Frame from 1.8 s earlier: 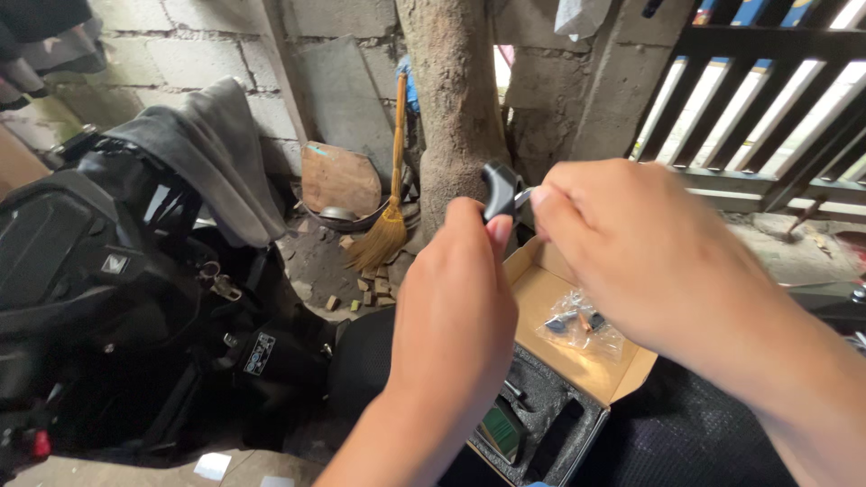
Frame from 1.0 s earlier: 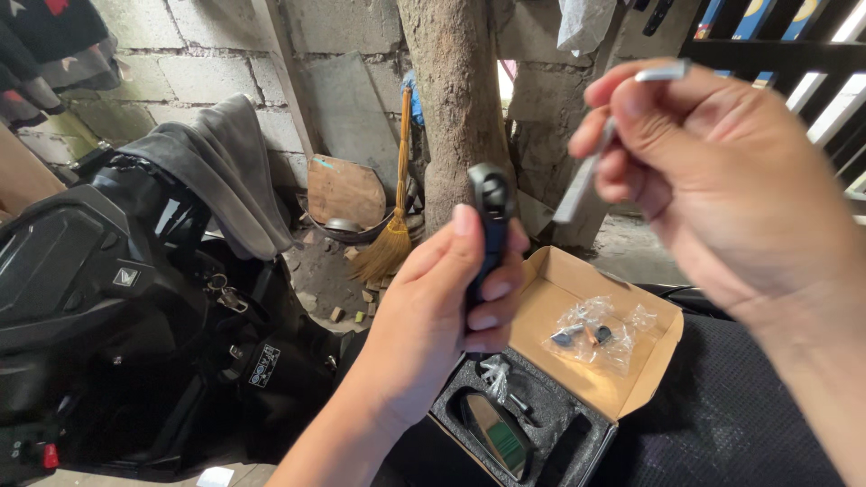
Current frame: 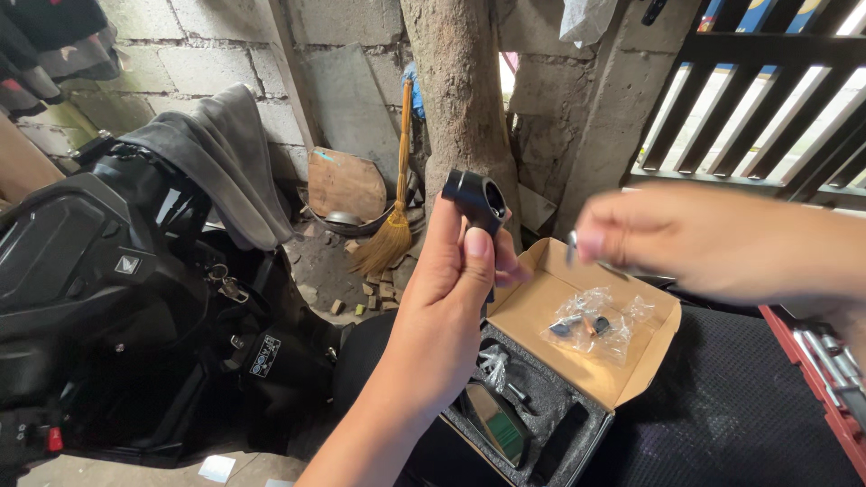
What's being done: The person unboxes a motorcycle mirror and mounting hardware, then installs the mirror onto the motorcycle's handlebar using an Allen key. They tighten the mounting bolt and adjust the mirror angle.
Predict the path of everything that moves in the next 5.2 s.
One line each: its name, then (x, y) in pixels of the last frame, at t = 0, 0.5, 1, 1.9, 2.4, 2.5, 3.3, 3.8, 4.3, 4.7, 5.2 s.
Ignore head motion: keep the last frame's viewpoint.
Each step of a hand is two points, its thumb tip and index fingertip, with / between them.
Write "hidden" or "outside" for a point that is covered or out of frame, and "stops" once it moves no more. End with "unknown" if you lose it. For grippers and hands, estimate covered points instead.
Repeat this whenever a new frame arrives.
black mirror stem: (475, 214) (498, 219) (477, 251) (493, 230) (504, 253) (511, 259) (468, 262) (207, 272) (97, 118) (128, 130) (117, 134)
silver Allen key: (572, 245) (523, 184) (497, 212) (516, 214) (526, 171) (541, 163) (503, 174) (274, 260) (134, 93) (156, 101) (166, 109)
left hand: (483, 228)/(507, 218) (476, 215)/(528, 243) (466, 229)/(490, 274) (477, 217)/(490, 244) (483, 245)/(503, 269) (497, 254)/(512, 285) (452, 267)/(463, 305) (163, 204)/(221, 231) outside/(4, 175) (58, 191)/(54, 169) (112, 157)/(94, 150)
right hand: (563, 234)/(570, 265) (534, 183)/(519, 199) (529, 213)/(522, 230) (523, 201)/(550, 235) (497, 186)/(512, 201) (510, 171)/(528, 201) (464, 173)/(482, 213) (228, 254)/(247, 265) (94, 108)/(123, 107) (125, 116)/(151, 109) (131, 93)/(137, 104)

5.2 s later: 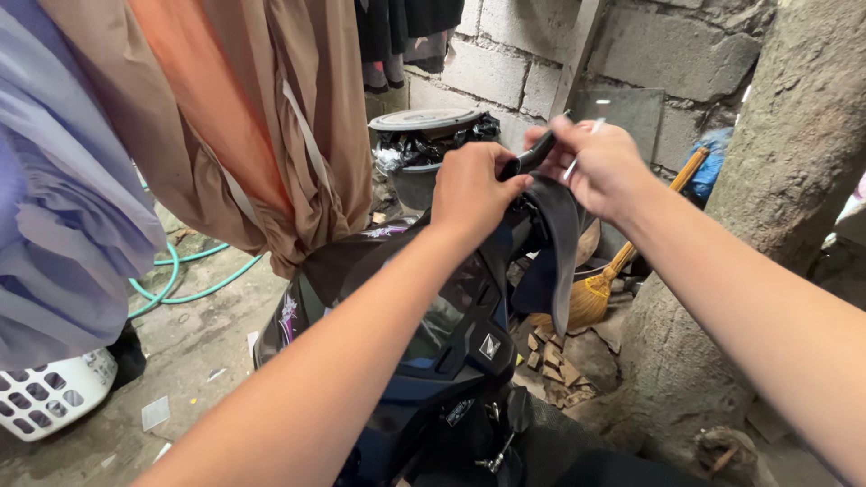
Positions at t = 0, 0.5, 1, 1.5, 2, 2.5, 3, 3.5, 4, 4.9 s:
black mirror stem: (532, 156) (531, 159) (527, 155) (557, 131) (601, 109) (686, 142) (620, 256) (628, 182) (599, 191) (670, 228)
silver Allen key: (586, 146) (570, 132) (595, 95) (625, 119) (670, 156) (728, 129) (642, 251) (652, 212) (743, 176) (719, 115)
left hand: (529, 182)/(509, 166) (532, 176)/(513, 164) (532, 171)/(510, 164) (538, 116)/(558, 160) (572, 65)/(629, 115) (674, 97)/(696, 144) (612, 225)/(627, 260) (619, 146)/(644, 153) (577, 147)/(629, 186) (660, 212)/(636, 277)
right hand: (562, 118)/(559, 130) (590, 94)/(575, 121) (588, 70)/(568, 106) (593, 34)/(580, 72) (654, 120)/(669, 176) (771, 160)/(737, 175) (684, 254)/(665, 255) (664, 216)/(657, 239) (772, 182)/(749, 210) (693, 99)/(696, 142)

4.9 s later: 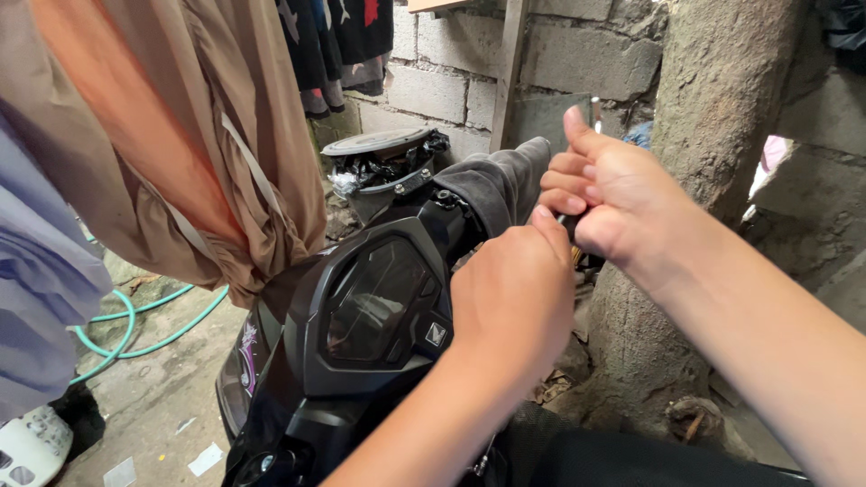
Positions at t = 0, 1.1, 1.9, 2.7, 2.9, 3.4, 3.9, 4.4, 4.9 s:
black mirror stem: (568, 223) (578, 194) (597, 209) (516, 238) (534, 247) (531, 267) (518, 248) (516, 238) (519, 197)
silver Allen key: (595, 115) (645, 126) hidden (593, 220) (560, 235) (553, 263) (535, 253) (527, 250) (535, 239)
left hand: (550, 210)/(546, 273) (557, 172)/(594, 249) (573, 157)/(612, 245) (503, 204)/(534, 226) (518, 196)/(547, 239) (523, 209)/(538, 273) (499, 198)/(525, 249) (498, 190)/(525, 238) (501, 156)/(545, 171)
right hand: (572, 102)/(581, 141) (602, 96)/(584, 125) (607, 33)/(614, 75) (606, 235)/(603, 267) (572, 243)/(592, 261) (599, 271)/(575, 260) (585, 248)/(543, 246) (536, 253)/(555, 262) (543, 240)/(573, 220)

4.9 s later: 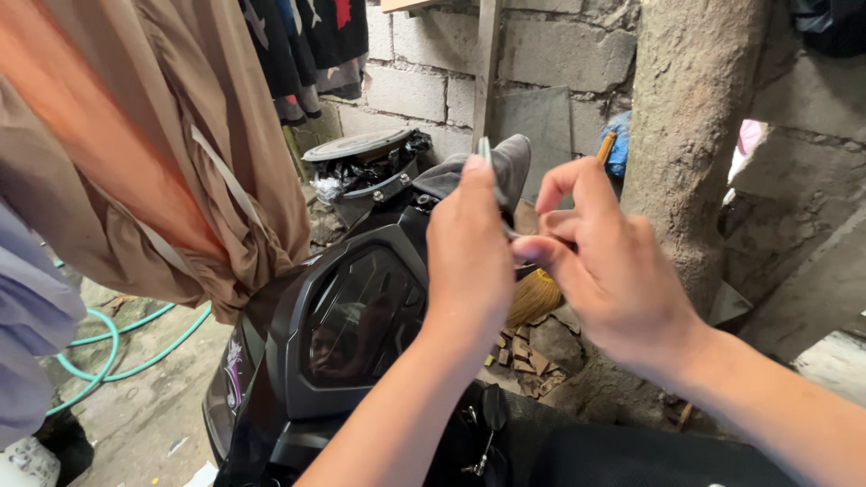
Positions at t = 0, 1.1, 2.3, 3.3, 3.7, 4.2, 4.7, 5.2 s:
black mirror stem: (497, 196) (530, 200) (755, 319) outside outside (836, 365) (843, 455) (843, 404)
silver Allen key: (516, 237) (584, 56) hidden hidden hidden hidden hidden hidden
left hand: (475, 156)/(522, 168) (512, 170)/(507, 251) (742, 285)/(714, 336) (826, 404)/(812, 402) (860, 350)/outside (839, 334)/(844, 405) (813, 432)/(830, 484) (835, 366)/(864, 431)
right hand: (523, 238)/(553, 216) (633, 29)/(609, 114) outside outside outside outside outside outside

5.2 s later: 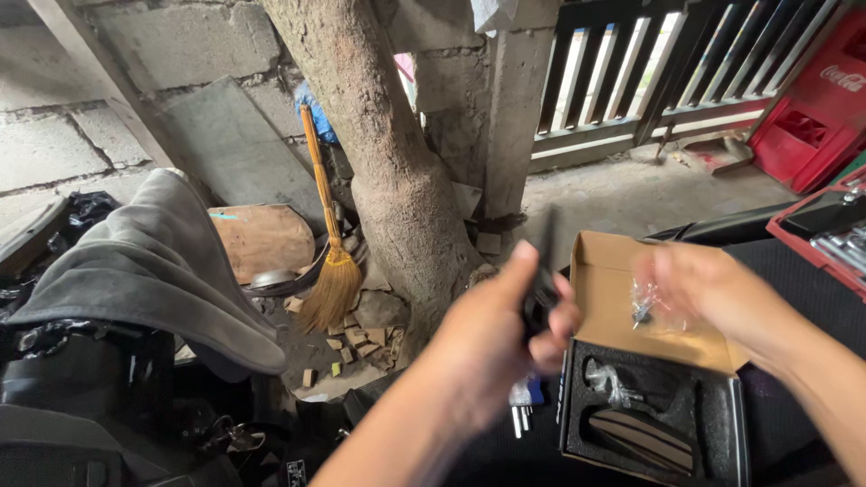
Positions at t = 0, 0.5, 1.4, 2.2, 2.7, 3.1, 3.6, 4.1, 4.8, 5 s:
black mirror stem: (541, 280) (485, 250) (482, 225) (437, 278) (424, 267) (407, 251) (401, 250) (375, 237) hidden hidden
silver Allen key: hidden hidden (579, 177) (439, 266) (425, 274) (413, 273) (410, 268) (334, 104) hidden hidden
left hand: (524, 252)/(559, 294) (474, 224)/(501, 261) (470, 175)/(498, 218) (431, 224)/(459, 261) (393, 213)/(426, 248) (375, 201)/(409, 236) (363, 212)/(402, 241) (388, 224)/(376, 237) unknown
right hand: (638, 261)/(629, 287) (650, 392)/(648, 387) (614, 182)/(600, 215) (470, 261)/(462, 256) (463, 272)/(440, 261) (431, 268)/(438, 275) (422, 285)/(465, 279) (382, 55)/(392, 127) unknown

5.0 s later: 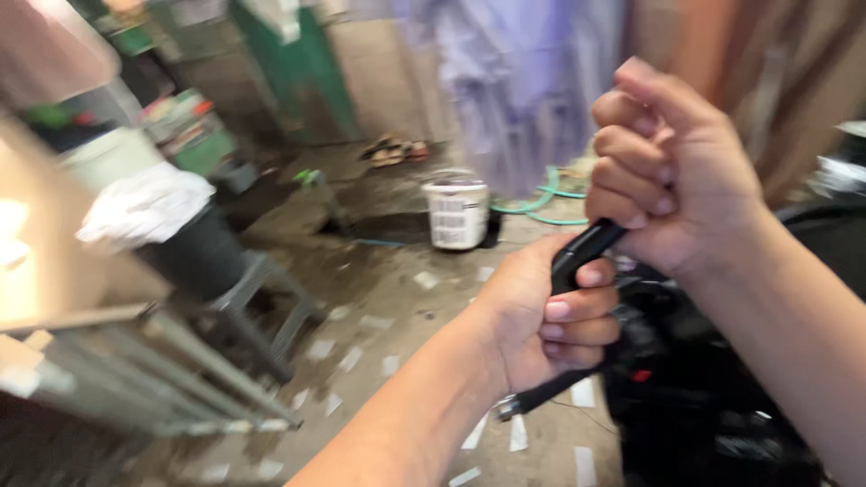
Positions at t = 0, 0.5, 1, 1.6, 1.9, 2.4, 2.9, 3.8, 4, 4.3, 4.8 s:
black mirror stem: (587, 249) (465, 285) (593, 462) hidden hidden hidden hidden hidden hidden hidden hidden
silver Allen key: (828, 140) (519, 243) (771, 453) hidden hidden hidden hidden hidden hidden hidden hidden
left hand: (592, 243)/(581, 278) (458, 283)/(455, 319) outside unknown
right hand: (636, 65)/(658, 128) (495, 164)/(486, 189) (602, 372)/(658, 439) unknown

